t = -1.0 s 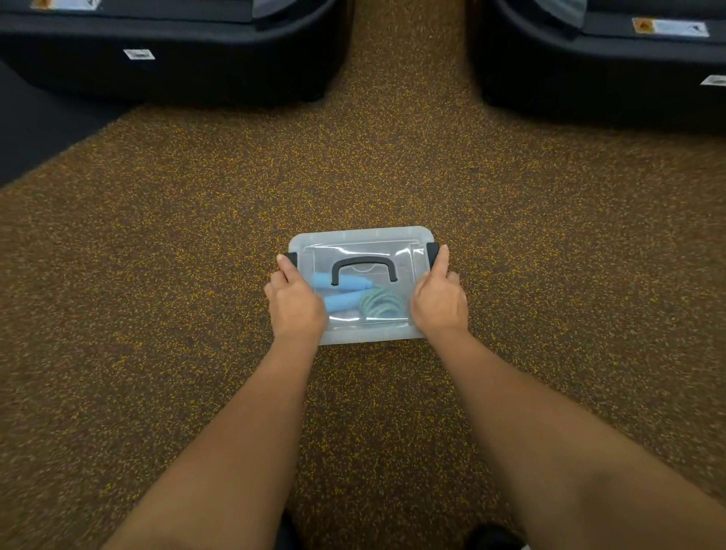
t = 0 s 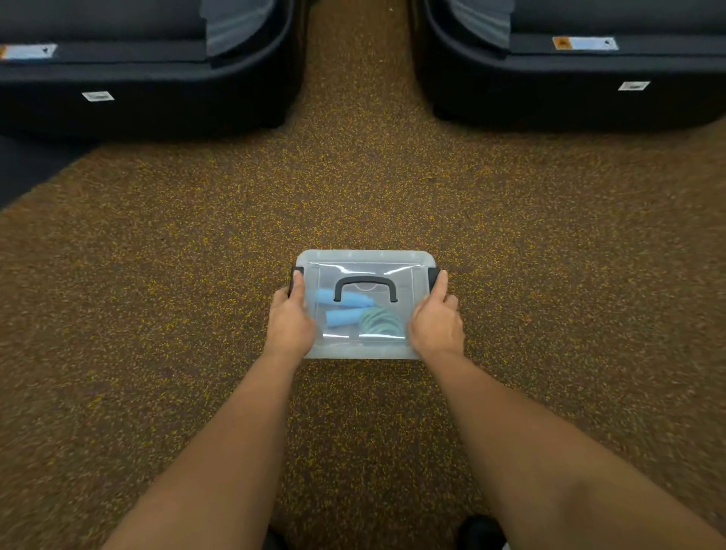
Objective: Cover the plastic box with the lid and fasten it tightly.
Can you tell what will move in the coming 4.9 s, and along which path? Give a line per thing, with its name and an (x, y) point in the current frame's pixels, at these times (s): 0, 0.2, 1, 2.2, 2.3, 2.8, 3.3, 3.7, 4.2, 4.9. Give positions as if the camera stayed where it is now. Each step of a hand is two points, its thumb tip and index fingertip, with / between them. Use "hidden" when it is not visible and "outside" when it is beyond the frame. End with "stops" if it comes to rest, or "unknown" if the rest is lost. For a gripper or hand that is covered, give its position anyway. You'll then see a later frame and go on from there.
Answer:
clear plastic box with black-handled lid: (365, 304) (366, 304) (380, 295) (380, 295) (380, 295) (380, 295) (380, 295) hidden hidden hidden
left hand: (302, 310)/(292, 268) (305, 309)/(294, 266) (322, 267)/(305, 245) outside outside unknown
right hand: (426, 300)/(449, 272) (426, 296)/(448, 271) (413, 272)/(436, 248) (560, 35)/outside outside unknown

